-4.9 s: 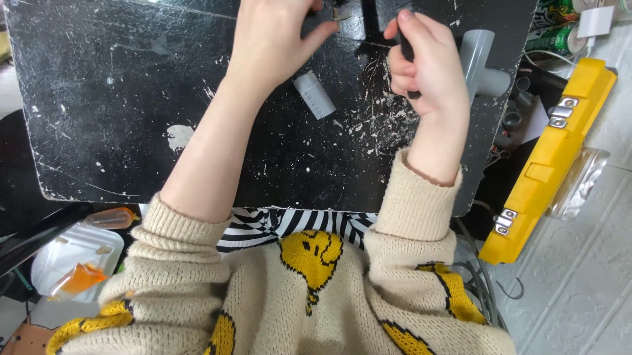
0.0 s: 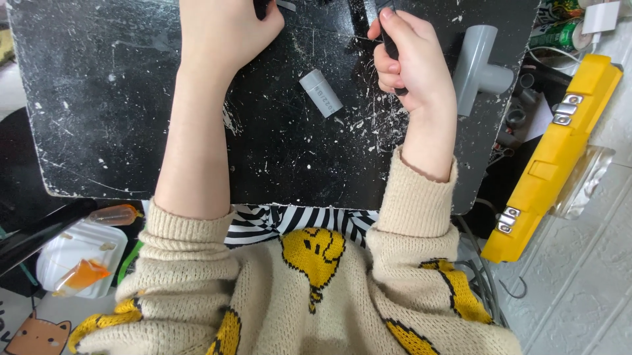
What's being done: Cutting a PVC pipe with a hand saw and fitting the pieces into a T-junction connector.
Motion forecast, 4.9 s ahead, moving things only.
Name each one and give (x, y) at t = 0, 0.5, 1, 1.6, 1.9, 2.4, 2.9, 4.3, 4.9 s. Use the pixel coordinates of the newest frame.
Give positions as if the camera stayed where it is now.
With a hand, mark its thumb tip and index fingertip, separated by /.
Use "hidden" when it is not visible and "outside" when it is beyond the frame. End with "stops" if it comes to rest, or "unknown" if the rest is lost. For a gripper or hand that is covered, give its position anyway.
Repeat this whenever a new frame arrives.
hand saw with black handle: (383, 15) (381, 15) (377, 6) outside outside outside outside (348, 13) outside
gray PVC pipe piece with a slit: hidden hidden hidden outside outside (359, 8) (393, 34) (346, 60) (346, 64)
right hand: (383, 10)/(374, 37) (381, 10)/(372, 38) (380, 9)/(371, 36) (375, 14)/(364, 43) (378, 13)/(360, 32) (374, 71)/(374, 59) (391, 106)/(397, 89) (362, 109)/(361, 109) (374, 112)/(361, 112)

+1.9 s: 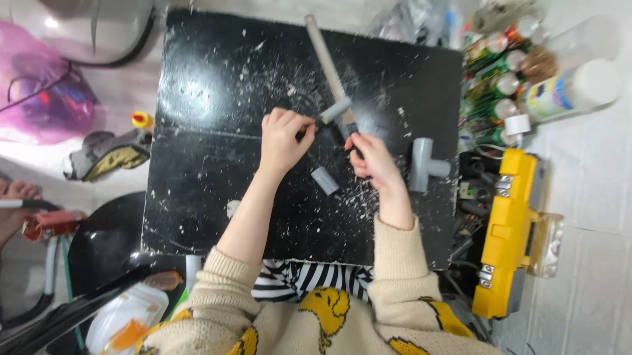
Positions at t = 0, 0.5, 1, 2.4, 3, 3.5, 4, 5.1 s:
hand saw with black handle: (333, 81) (330, 107) (351, 124) (337, 135) (334, 130) (307, 73) (312, 76) (259, 104)
gray PVC pipe piece with a slit: (336, 109) (342, 133) (359, 146) (338, 158) (337, 161) (315, 98) (318, 106) (305, 111)
left hand: (311, 126)/(312, 123) (304, 148)/(307, 142) (278, 254)/(281, 250) outside (215, 212)/(266, 216) (308, 111)/(303, 103) (310, 112)/(305, 109) (312, 133)/(301, 99)
right hand: (354, 134)/(345, 143) (354, 164)/(355, 157) (363, 183)/(368, 174) (351, 187)/(351, 188) (357, 188)/(350, 189) (338, 122)/(334, 130) (334, 129)/(333, 129) (330, 144)/(333, 136)

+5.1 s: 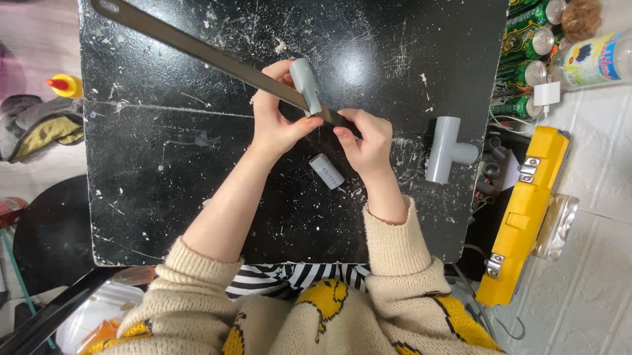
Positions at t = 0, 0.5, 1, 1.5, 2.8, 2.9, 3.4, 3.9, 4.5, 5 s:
hand saw with black handle: (237, 69) (354, 51) (336, 65) (332, 67) (313, 79) (311, 78) (332, 81) (335, 80) stops
gray PVC pipe piece with a slit: (306, 86) (315, 90) (327, 107) (318, 89) (313, 102) (312, 102) (318, 98) (319, 93) (319, 89) (317, 86)
left hand: (317, 120)/(300, 66) (324, 125)/(309, 71) (340, 139)/(326, 82) (337, 116)/(309, 69) (337, 125)/(300, 95) (337, 125)/(301, 93) (339, 124)/(304, 96) (340, 122)/(302, 93) (337, 118)/(303, 88) (338, 114)/(300, 83)
right hand: (338, 130)/(340, 114) (363, 126)/(341, 130) (353, 128)/(341, 146) (352, 118)/(341, 134) (349, 130)/(348, 145) (349, 129)/(347, 144) (351, 125)/(340, 132) (352, 122)/(337, 112) (350, 119)/(334, 114) (349, 118)/(337, 120)

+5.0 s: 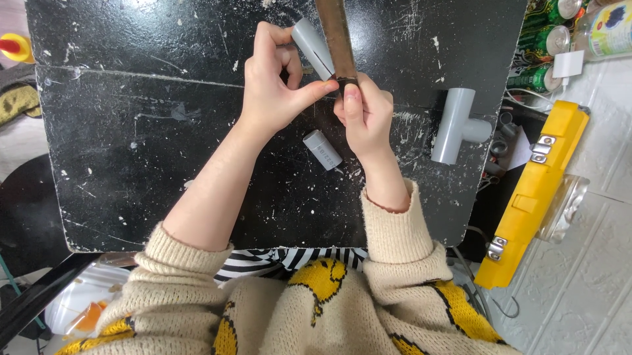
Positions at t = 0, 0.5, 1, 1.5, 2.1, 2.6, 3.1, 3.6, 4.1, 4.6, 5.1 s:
hand saw with black handle: (337, 39) (336, 41) (335, 39) (335, 39) (337, 40) (339, 40) (339, 42) (332, 38) (326, 38) (327, 28) (314, 28)
gray PVC pipe piece with a slit: (313, 49) (314, 50) (316, 46) (316, 47) (316, 45) (317, 45) (319, 47) (321, 47) (321, 54) (321, 46) (333, 48)
left hand: (338, 84)/(293, 46) (336, 88)/(296, 46) (337, 83)/(299, 37) (336, 81)/(300, 36) (337, 79)/(301, 35) (338, 82)/(301, 36) (341, 83)/(304, 33) (340, 79)/(312, 33) (336, 77)/(320, 47) (338, 75)/(317, 29) (338, 84)/(329, 38)
right hand: (351, 89)/(336, 92) (349, 90)/(341, 104) (348, 87)/(334, 91) (348, 87)/(339, 101) (347, 86)/(339, 100) (348, 86)/(335, 91) (350, 88)/(338, 93) (346, 87)/(337, 78) (341, 90)/(335, 74) (344, 89)/(335, 78) (343, 94)/(339, 67)

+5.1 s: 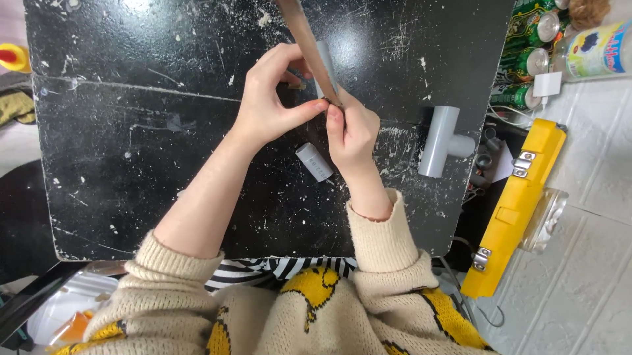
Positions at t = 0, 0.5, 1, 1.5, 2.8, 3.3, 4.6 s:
hand saw with black handle: (308, 47) (288, 55) (273, 56) (273, 66) (269, 63) (297, 53) (299, 52)
left hand: (330, 101)/(321, 58) (324, 93)/(310, 51) (317, 94)/(311, 58) (323, 101)/(321, 56) (324, 102)/(312, 43) (327, 111)/(317, 52) (320, 92)/(312, 50)
right hand: (335, 110)/(331, 84) (332, 117)/(323, 93) (322, 121)/(344, 86) (325, 123)/(338, 89) (320, 121)/(331, 83) (326, 107)/(334, 75) (325, 101)/(332, 71)

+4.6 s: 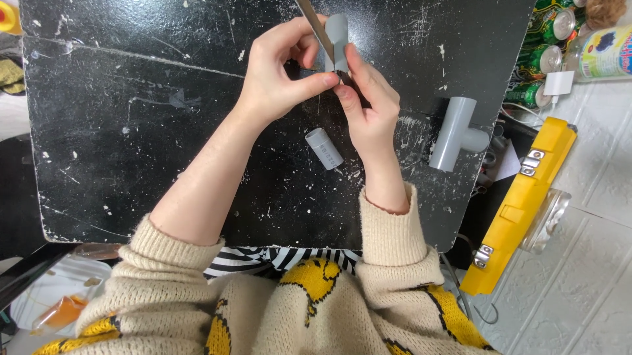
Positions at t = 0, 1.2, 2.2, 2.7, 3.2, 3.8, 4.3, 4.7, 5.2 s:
hand saw with black handle: (318, 28) (320, 37) (339, 35) (353, 33) (342, 35) (342, 34) (336, 32) (342, 38) (346, 40)
left hand: (339, 73)/(333, 26) (349, 82)/(329, 13) (347, 72)/(321, 17) (353, 85)/(327, 23) (344, 73)/(318, 31) (342, 64)/(319, 14) (337, 56)/(316, 13) (333, 53)/(314, 15) (340, 65)/(324, 23)
right hand: (341, 84)/(352, 51) (344, 92)/(356, 52) (356, 87)/(358, 43) (363, 83)/(361, 47) (358, 82)/(353, 50) (357, 79)/(351, 48) (352, 77)/(350, 42) (348, 76)/(348, 38) (360, 79)/(353, 47)

